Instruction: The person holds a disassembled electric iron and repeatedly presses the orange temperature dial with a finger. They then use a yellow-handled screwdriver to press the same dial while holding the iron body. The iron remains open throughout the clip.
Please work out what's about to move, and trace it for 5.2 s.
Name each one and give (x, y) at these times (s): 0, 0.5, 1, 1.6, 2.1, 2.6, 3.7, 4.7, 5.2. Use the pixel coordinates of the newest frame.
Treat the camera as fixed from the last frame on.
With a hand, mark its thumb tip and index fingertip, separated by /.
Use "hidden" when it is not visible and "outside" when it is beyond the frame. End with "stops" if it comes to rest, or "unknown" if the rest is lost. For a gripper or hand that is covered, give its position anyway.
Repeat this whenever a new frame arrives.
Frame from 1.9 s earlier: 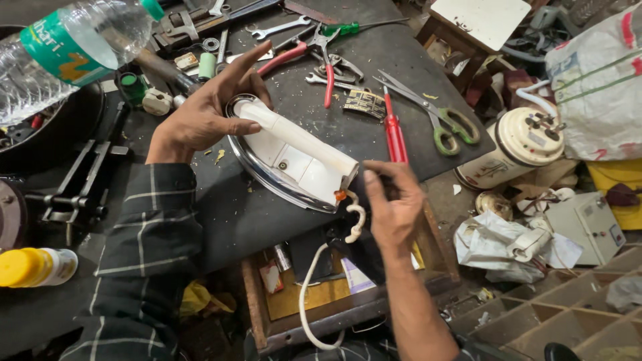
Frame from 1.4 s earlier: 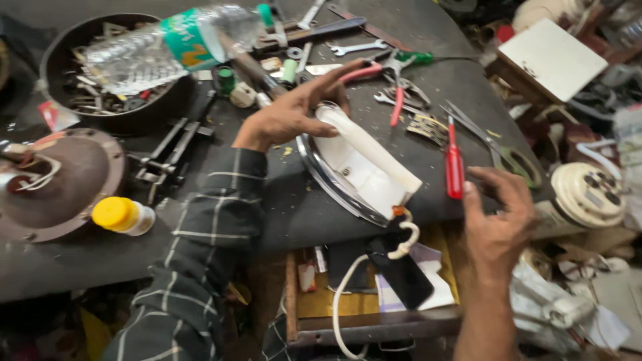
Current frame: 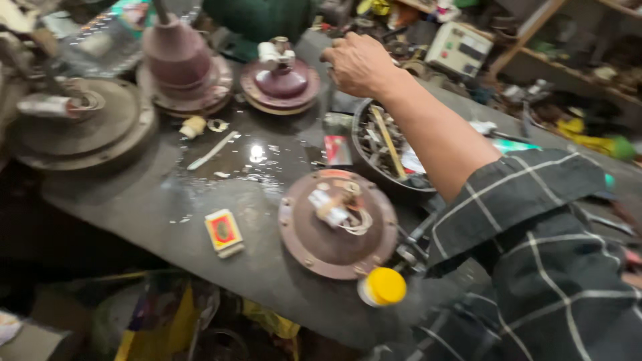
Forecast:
white electric iron with cord: hidden hidden hidden outside (573, 357) (546, 322) (553, 329) (577, 357) outside
yellow-handled screwdriver: hidden hidden (351, 48) outside outside outside outside outside outside
white plastic iron handle cap: hidden hidden hidden (623, 320) (587, 297) (571, 289) (582, 290) (599, 306) (618, 318)
right hand: (327, 69)/(317, 55) (318, 72)/(312, 58) (351, 36)/(362, 35) outside outside outside outside outside outside

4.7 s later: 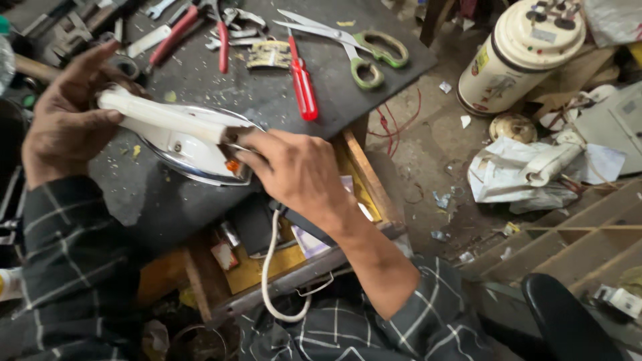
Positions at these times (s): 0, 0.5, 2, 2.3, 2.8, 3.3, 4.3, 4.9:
white electric iron with cord: (186, 137) (183, 134) (160, 97) (153, 97) (155, 85) (153, 79) stops
yellow-handled screwdriver: (239, 149) (272, 150) (191, 20) (41, 7) outside outside outside outside
white plastic iron handle cap: (116, 101) (115, 100) (91, 55) (87, 57) (88, 49) (91, 45) (92, 44) (97, 44)
left hand: (119, 115)/(111, 54) (119, 117)/(111, 53) (129, 71)/(135, 48) (124, 73)/(132, 48) (124, 64)/(129, 45) (124, 62)/(132, 41) (126, 62)/(133, 42) (130, 61)/(135, 41)
right hand: (239, 158)/(246, 145) (268, 157)/(264, 133) (192, 31)/outside (56, 21)/outside (4, 38)/outside outside outside outside

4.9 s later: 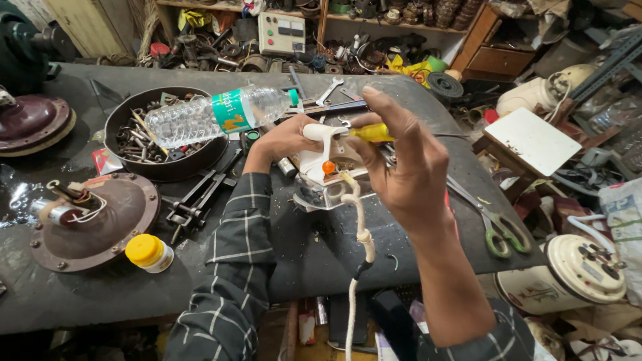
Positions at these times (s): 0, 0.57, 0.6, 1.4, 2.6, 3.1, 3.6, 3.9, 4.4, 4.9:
right hand: (347, 140)/(378, 96) (343, 137)/(370, 94) (344, 137)/(371, 95) (346, 139)/(365, 99) (346, 137)/(368, 100) (347, 140)/(368, 100) (348, 138)/(370, 100) (351, 142)/(375, 101) (345, 140)/(369, 101) (348, 143)/(369, 109)

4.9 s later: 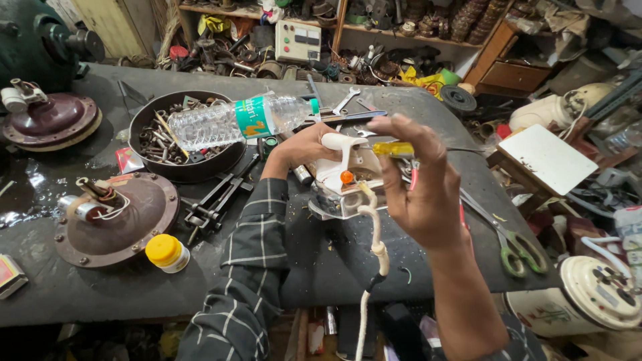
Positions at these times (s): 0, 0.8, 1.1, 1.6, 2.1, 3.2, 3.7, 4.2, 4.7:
white electric iron with cord: (344, 176) (345, 177) (345, 177) (347, 179) (350, 185) (379, 233) stops
yellow-handled screwdriver: (383, 148) (382, 148) (385, 148) (391, 150) (405, 165) (474, 277) stops
white plastic iron handle cap: (328, 139) (329, 140) (329, 140) (331, 141) (334, 145) (359, 190) (352, 181) (349, 175) (346, 183)
left hand: (344, 160)/(350, 152) (343, 161)/(349, 152) (341, 162)/(348, 151) (344, 162)/(351, 153) (347, 168)/(355, 155) (359, 208)/(377, 184) (350, 194)/(372, 162) (353, 184)/(369, 157) (367, 170)/(382, 156)
right hand: (371, 156)/(397, 124) (370, 155)/(395, 119) (373, 153)/(402, 119) (377, 156)/(408, 119) (393, 169)/(425, 145) (465, 274)/(497, 288) stops

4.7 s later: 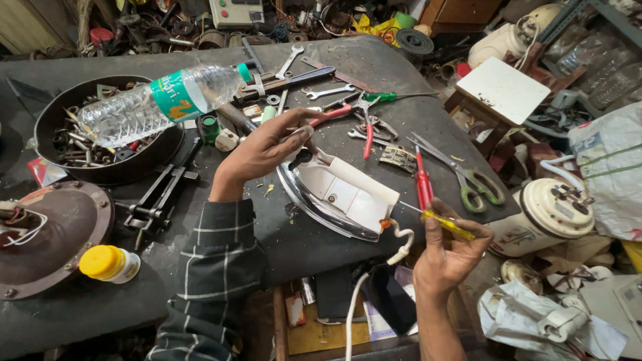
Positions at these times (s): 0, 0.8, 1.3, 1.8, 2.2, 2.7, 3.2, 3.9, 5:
yellow-handled screwdriver: (435, 219) (425, 213) (416, 217) stops
white plastic iron handle cap: (293, 150) (294, 145) (294, 145) (291, 150) (293, 153) (298, 136) (316, 152) stops
left hand: (312, 132)/(326, 115) (306, 130)/(315, 96) (306, 132)/(314, 93) (304, 135)/(314, 91) (307, 137)/(316, 90) (304, 108)/(315, 80) (321, 129)/(335, 93) (323, 149)/(334, 119) (318, 173)/(338, 128)
right hand: (428, 219)/(459, 222) (410, 209)/(409, 199) (392, 207)/(396, 200) (391, 206)/(394, 199) (397, 207)/(400, 200) (397, 206)/(400, 200) (395, 206)/(398, 201) stops

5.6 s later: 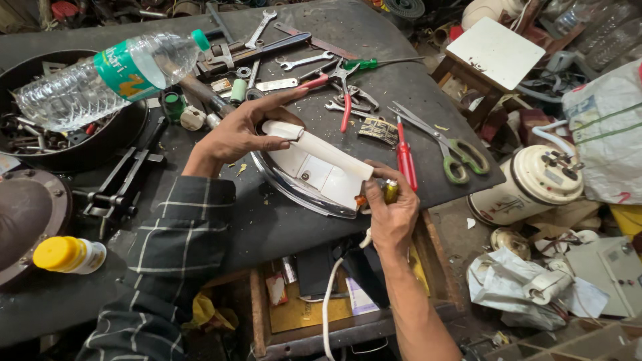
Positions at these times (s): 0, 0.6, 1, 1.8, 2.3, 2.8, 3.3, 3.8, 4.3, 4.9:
left hand: (287, 152)/(304, 92) (289, 143)/(300, 86) (287, 145)/(301, 89) (288, 151)/(309, 96) (290, 150)/(311, 97) (290, 151)/(317, 99) (289, 150)/(315, 91) (293, 112)/(308, 88) (295, 107)/(312, 79) (295, 108)/(308, 77)

